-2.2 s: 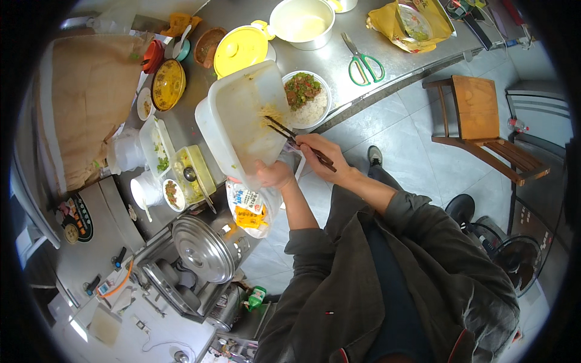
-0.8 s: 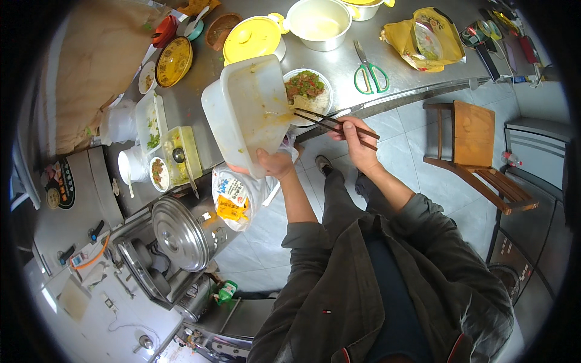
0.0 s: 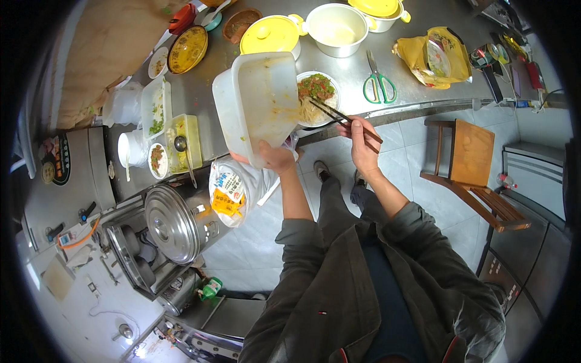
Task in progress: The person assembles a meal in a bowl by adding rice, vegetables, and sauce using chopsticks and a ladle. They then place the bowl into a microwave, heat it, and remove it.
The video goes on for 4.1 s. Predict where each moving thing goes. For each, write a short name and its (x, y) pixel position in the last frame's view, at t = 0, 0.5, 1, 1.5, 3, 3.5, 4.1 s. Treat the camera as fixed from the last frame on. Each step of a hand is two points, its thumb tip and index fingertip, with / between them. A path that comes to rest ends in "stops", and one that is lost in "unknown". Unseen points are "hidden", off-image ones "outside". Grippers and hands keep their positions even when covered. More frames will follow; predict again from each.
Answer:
large white plastic tub: (257, 109) (255, 109) (230, 114) (220, 124) (229, 109) stops
pair of dark chopsticks: (345, 123) (331, 133) (345, 124) (330, 125) (268, 79) (330, 39) (332, 47)
white bowl of rice and toppings: (317, 98) (317, 98) (317, 98) (317, 98) (311, 106) (317, 109) (304, 127)
left hand: (260, 141)/(228, 142) (265, 144)/(242, 142) (241, 145)/(230, 144) (216, 150)/(219, 143) (305, 127)/(306, 124) (300, 127)/(310, 125) (293, 152)/(300, 136)
right hand: (355, 123)/(348, 118) (342, 130)/(334, 126) (356, 124)/(349, 118) (339, 122)/(334, 117) (305, 58)/(297, 64) (371, 29)/(365, 33) (320, 98)/(312, 106)

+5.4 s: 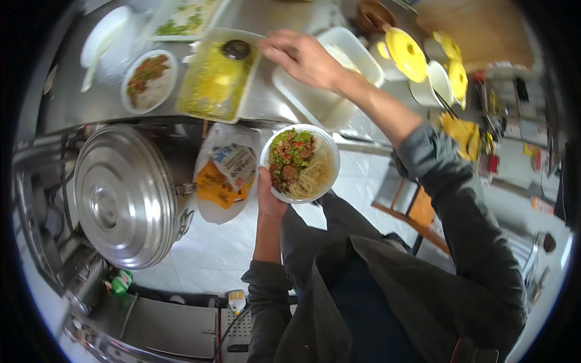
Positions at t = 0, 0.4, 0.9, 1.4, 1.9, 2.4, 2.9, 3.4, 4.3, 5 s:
white bowl of rice and toppings: (300, 163) (379, 139) (388, 116) stops
metal ladle: (254, 49) (265, 47) (257, 51) (251, 59) (258, 94) (323, 150) (395, 129) (407, 185) (426, 151) (412, 176)
clear container of green vegetable sauce: (219, 76) (219, 76) (219, 76) (226, 79) (235, 91) (265, 131) (360, 134) (399, 126) (401, 113) (403, 120)
left hand: (258, 167)/(280, 152) (365, 130)/(364, 128) (200, 133)/(213, 133) (213, 118)/(208, 118) (220, 132)/(203, 125) (275, 182)/(258, 160) (366, 186)/(330, 155) (367, 178)/(344, 141) (369, 132)/(350, 105) (382, 145)/(354, 117)
right hand: (271, 55)/(264, 45) (280, 49)/(273, 42) (290, 89)/(269, 73) (283, 95)/(264, 82) (288, 121)/(264, 114) (375, 180)/(364, 169) (451, 157)/(444, 143) (432, 231)/(435, 228) (444, 200)/(449, 194) (429, 213)/(428, 203)

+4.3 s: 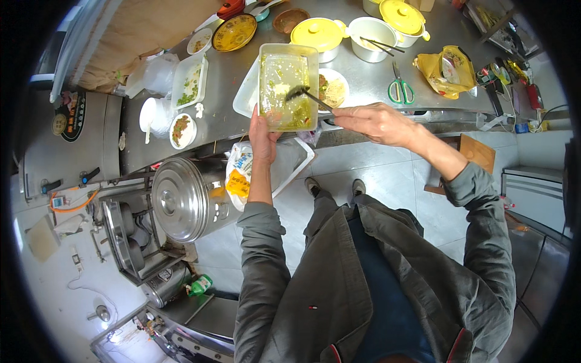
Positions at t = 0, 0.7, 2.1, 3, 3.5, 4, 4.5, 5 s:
metal ladle: (316, 100) (325, 126) (363, 78) (345, 86) (358, 95) (363, 99) (359, 90) (362, 93)
clear container of green vegetable sauce: (289, 87) (302, 89) (333, 50) (335, 48) (331, 49) (326, 48) (294, 55) (284, 51)
left hand: (260, 114)/(262, 103) (287, 116)/(275, 108) (336, 93)/(299, 77) (333, 88)/(291, 76) (328, 89)/(288, 78) (324, 87)/(285, 77) (295, 86)/(273, 87) (288, 84)/(266, 86)
right hand: (362, 131)/(341, 122) (343, 150)/(335, 140) (379, 86)/(373, 80) (353, 109)/(353, 99) (370, 120)/(368, 109) (377, 120)/(373, 111) (374, 112)/(372, 102) (376, 115)/(373, 105)

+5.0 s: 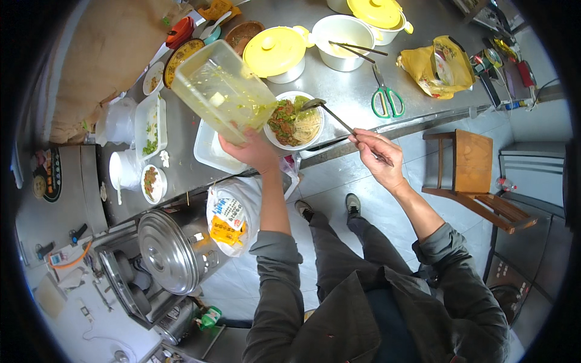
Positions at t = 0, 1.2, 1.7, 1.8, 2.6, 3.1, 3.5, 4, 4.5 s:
metal ladle: (340, 122) (310, 116) (195, 166) (188, 170) hidden hidden hidden hidden (187, 167)
clear container of green vegetable sauce: (224, 92) (184, 165) (184, 159) stops
fried egg: hidden hidden hidden hidden outside outside outside outside (422, 331)
left hand: (246, 126)/(222, 130) (173, 198)/(187, 187) (181, 188)/(190, 179) (170, 197)/(177, 190) (336, 218)/(333, 225) (388, 268)/(380, 268) (396, 282)/(390, 282) (386, 292)/(381, 294) (342, 272)/(341, 271)
right hand: (361, 148)/(356, 136) (341, 147)/(334, 139) (203, 170)/(203, 165) (191, 185)/(190, 179) (401, 313)/(393, 312) outside outside outside (419, 333)/(423, 329)

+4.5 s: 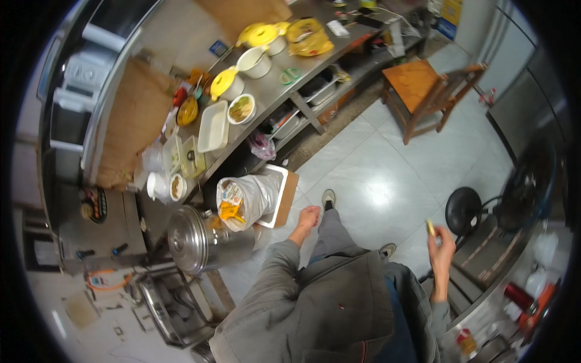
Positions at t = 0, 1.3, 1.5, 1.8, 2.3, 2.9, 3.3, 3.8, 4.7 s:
fried egg: (431, 229) (242, 106) stops
clear round plastic lid: hidden hidden hidden hidden (151, 164) (151, 164) (150, 168) (160, 142) (254, 111)
left hand: (318, 208)/(320, 210) (233, 137)/(236, 136) (250, 100)/(255, 99) (266, 104)/(270, 109) (245, 166)/(250, 159) (303, 249)/(309, 243) (304, 235)/(310, 229) (269, 219)/(275, 216) (232, 124)/(239, 122)
right hand: (433, 236)/(435, 229) (265, 92)/(272, 94) (271, 96)/(269, 102) (255, 93)/(253, 104) (194, 115)/(199, 118) (153, 162)/(153, 163) (153, 165)/(152, 165) (149, 129)/(152, 126) (248, 94)/(254, 95)

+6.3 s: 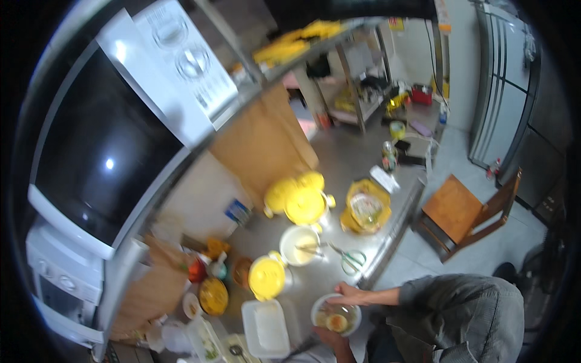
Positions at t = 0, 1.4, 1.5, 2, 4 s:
white bowl of rice and toppings: (336, 315) outside outside (330, 1) hidden
clear round plastic lid: (336, 314) outside outside outside hidden
black microwave door: (350, 9) outside outside outside hidden
left hand: (325, 318)/(326, 309) outside outside outside (399, 41)/(393, 47)
right hand: (330, 300)/(337, 288) outside outside outside (384, 202)/(376, 204)

